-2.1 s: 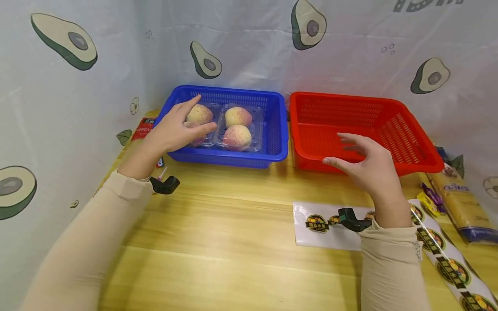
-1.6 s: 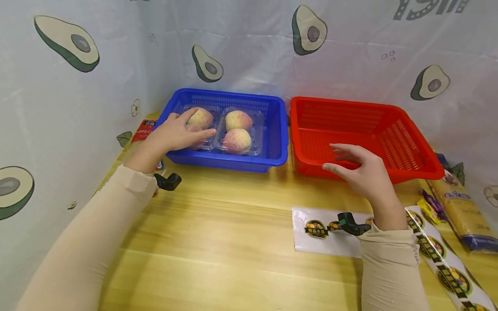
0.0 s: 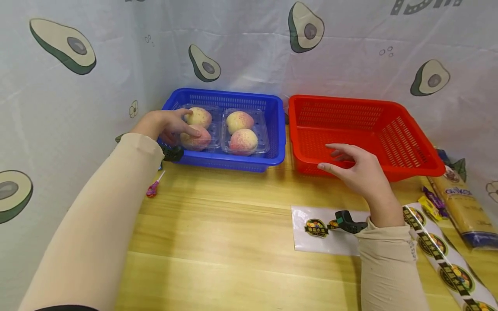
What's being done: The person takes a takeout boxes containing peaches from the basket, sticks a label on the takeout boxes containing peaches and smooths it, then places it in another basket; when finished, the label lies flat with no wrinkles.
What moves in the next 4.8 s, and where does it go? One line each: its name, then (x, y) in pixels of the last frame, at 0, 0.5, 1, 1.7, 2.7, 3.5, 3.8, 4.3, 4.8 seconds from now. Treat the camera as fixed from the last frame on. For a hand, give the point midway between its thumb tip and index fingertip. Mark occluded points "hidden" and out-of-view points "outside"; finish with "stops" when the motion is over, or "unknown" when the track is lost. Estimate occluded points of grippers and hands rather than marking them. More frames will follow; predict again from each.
clear plastic box of peaches: (197, 129) (198, 123) (204, 126) (197, 111) (261, 207) (249, 232) (249, 225) stops
left hand: (204, 121) (212, 117) (216, 117) (199, 96) (254, 184) (252, 206) (249, 200) stops
right hand: (334, 157) (331, 159) (333, 164) (333, 164) (333, 164) (332, 164) (332, 165) (331, 167) (319, 185)

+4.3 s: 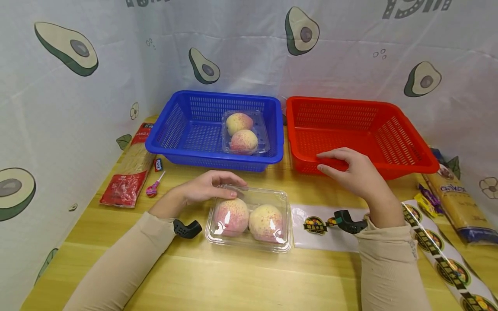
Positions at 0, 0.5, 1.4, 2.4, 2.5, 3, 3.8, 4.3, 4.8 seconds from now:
round black and yellow label: (314, 225) (314, 225) (314, 225) (317, 218) (316, 217) (306, 202) (260, 204) (257, 201) (256, 200)
right hand: (329, 164) (317, 181) (324, 223) (330, 216) (329, 215) (322, 200) (270, 200) (267, 196) (265, 200)

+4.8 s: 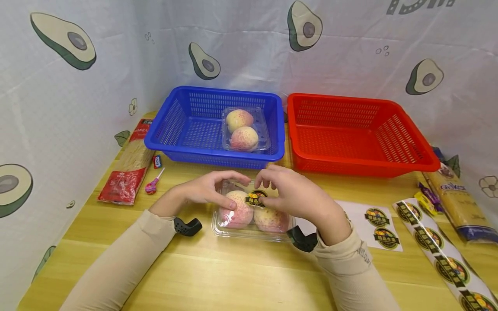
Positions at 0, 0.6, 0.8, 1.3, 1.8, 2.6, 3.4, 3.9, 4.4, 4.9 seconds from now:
left hand: (252, 194) (253, 195) (253, 195) (254, 195) (253, 195) (254, 196) (254, 196) (247, 194) (208, 168) (151, 122)
right hand: (266, 198) (266, 206) (271, 207) (279, 206) (268, 203) (270, 203) stops

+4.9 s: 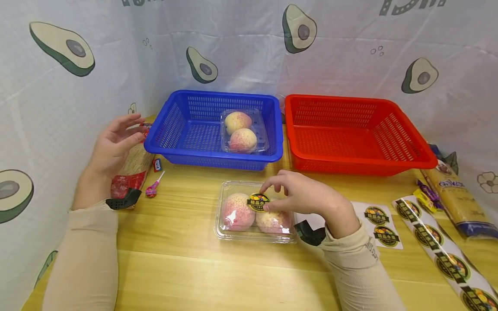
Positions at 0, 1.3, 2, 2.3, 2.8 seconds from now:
clear plastic box of peaches: (255, 213) (257, 212) (248, 214) (244, 215) (246, 209)
round black and yellow label: (258, 202) (259, 203) (251, 206) (245, 208) (244, 199)
left hand: (150, 126) (166, 135) stops
right hand: (271, 205) (282, 195) (269, 203) (263, 202) (268, 186)

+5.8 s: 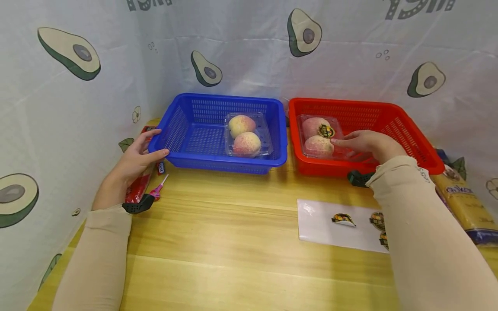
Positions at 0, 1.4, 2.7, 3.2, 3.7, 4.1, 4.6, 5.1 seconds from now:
left hand: (170, 138) (172, 136) (228, 96) (235, 117) (240, 128) (250, 130) (253, 126) (255, 125)

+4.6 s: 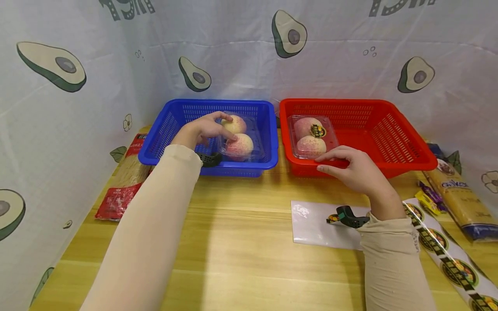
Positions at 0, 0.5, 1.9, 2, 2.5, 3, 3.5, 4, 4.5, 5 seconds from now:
clear plastic box of peaches: (239, 136) (241, 138) (251, 130) (257, 142) (261, 225) (254, 231) (254, 222) stops
left hand: (243, 129) (245, 127) (245, 108) (250, 117) (261, 193) (254, 203) (256, 195) (247, 188) (245, 216) (245, 219)

